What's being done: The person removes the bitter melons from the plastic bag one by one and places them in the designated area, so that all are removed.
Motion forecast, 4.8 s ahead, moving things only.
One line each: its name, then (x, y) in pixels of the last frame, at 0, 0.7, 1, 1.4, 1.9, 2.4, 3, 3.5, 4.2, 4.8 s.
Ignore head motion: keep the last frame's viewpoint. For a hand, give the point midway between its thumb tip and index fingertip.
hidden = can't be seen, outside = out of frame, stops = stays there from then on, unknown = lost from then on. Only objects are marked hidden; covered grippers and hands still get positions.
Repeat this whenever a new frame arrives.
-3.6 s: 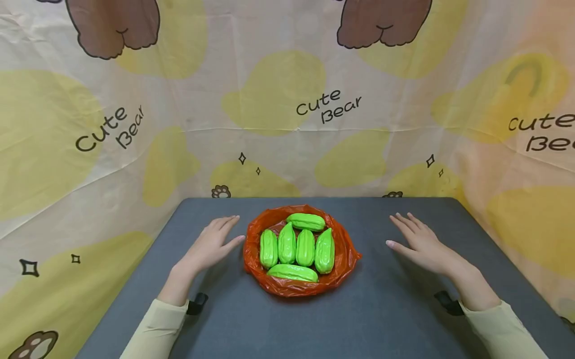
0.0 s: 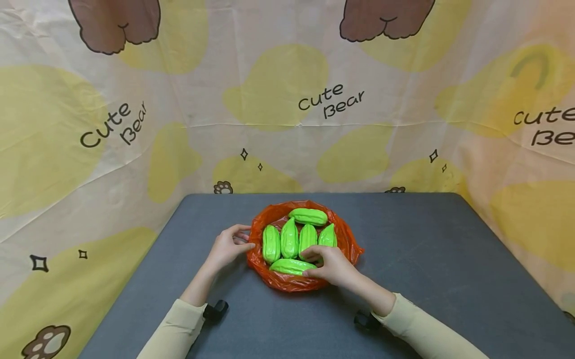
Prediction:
green bitter melon: (295, 267) (295, 268) (295, 268) (295, 267) (298, 264) (304, 257) (317, 243) (330, 235) (345, 228) (359, 224)
right hand: (298, 266) (298, 273) (297, 272) (299, 270) (300, 265) (306, 257) (321, 245) (334, 236) (349, 227) (363, 223)

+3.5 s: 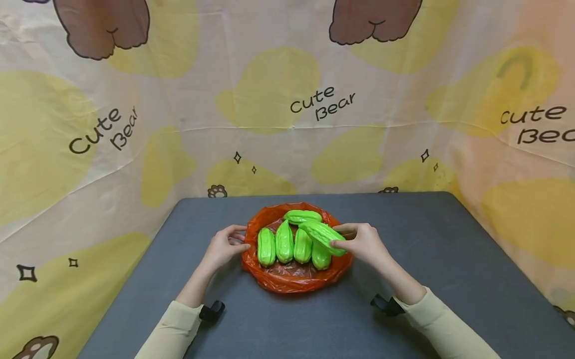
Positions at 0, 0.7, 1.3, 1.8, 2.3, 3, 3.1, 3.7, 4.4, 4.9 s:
green bitter melon: (323, 236) (339, 229) (352, 224) (360, 222) (367, 220) (376, 219) (377, 220) (377, 223) (379, 228) (375, 227)
right hand: (328, 237) (343, 228) (357, 224) (365, 222) (371, 219) (379, 219) (381, 219) (381, 223) (382, 228) (377, 228)

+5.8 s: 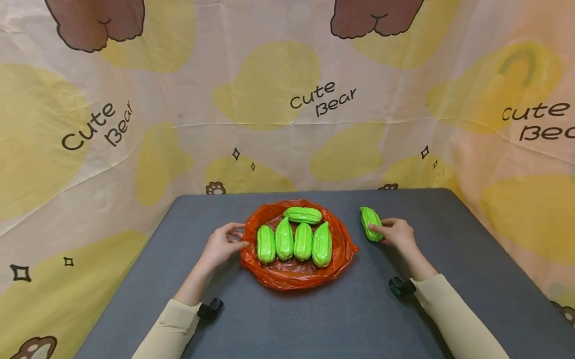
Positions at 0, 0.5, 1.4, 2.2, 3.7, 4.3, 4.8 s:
right hand: (373, 225) (372, 225) (376, 217) (358, 213) (328, 233) (326, 238) (324, 241)

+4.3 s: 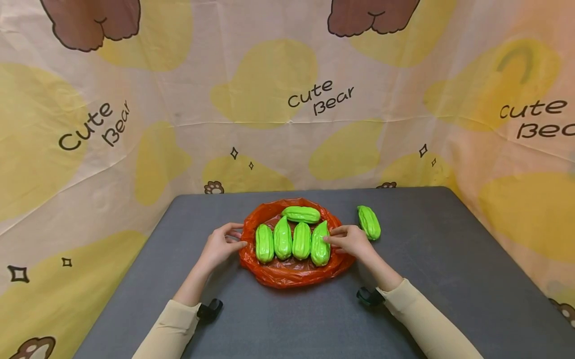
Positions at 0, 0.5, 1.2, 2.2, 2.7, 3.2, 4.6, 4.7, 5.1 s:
green bitter melon: (321, 243) (321, 243) (320, 245) (320, 243) (321, 240) (323, 237) (335, 229) (337, 228) (342, 226)
right hand: (324, 237) (322, 239) (320, 240) (320, 238) (319, 234) (322, 231) (334, 222) (336, 221) (342, 220)

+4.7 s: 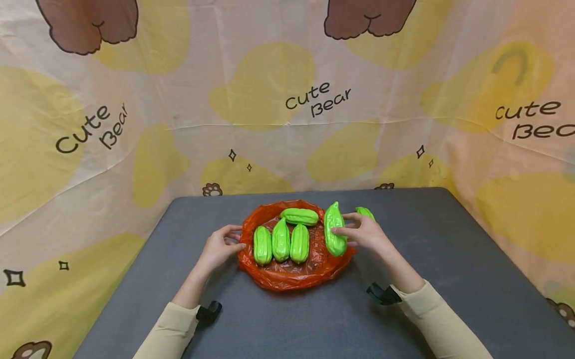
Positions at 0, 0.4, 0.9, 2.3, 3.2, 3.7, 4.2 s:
green bitter melon: (335, 229) (340, 228) (347, 225) (369, 220) (380, 219) (385, 219) (388, 218)
right hand: (334, 222) (339, 221) (346, 217) (365, 212) (376, 211) (382, 212) (385, 212)

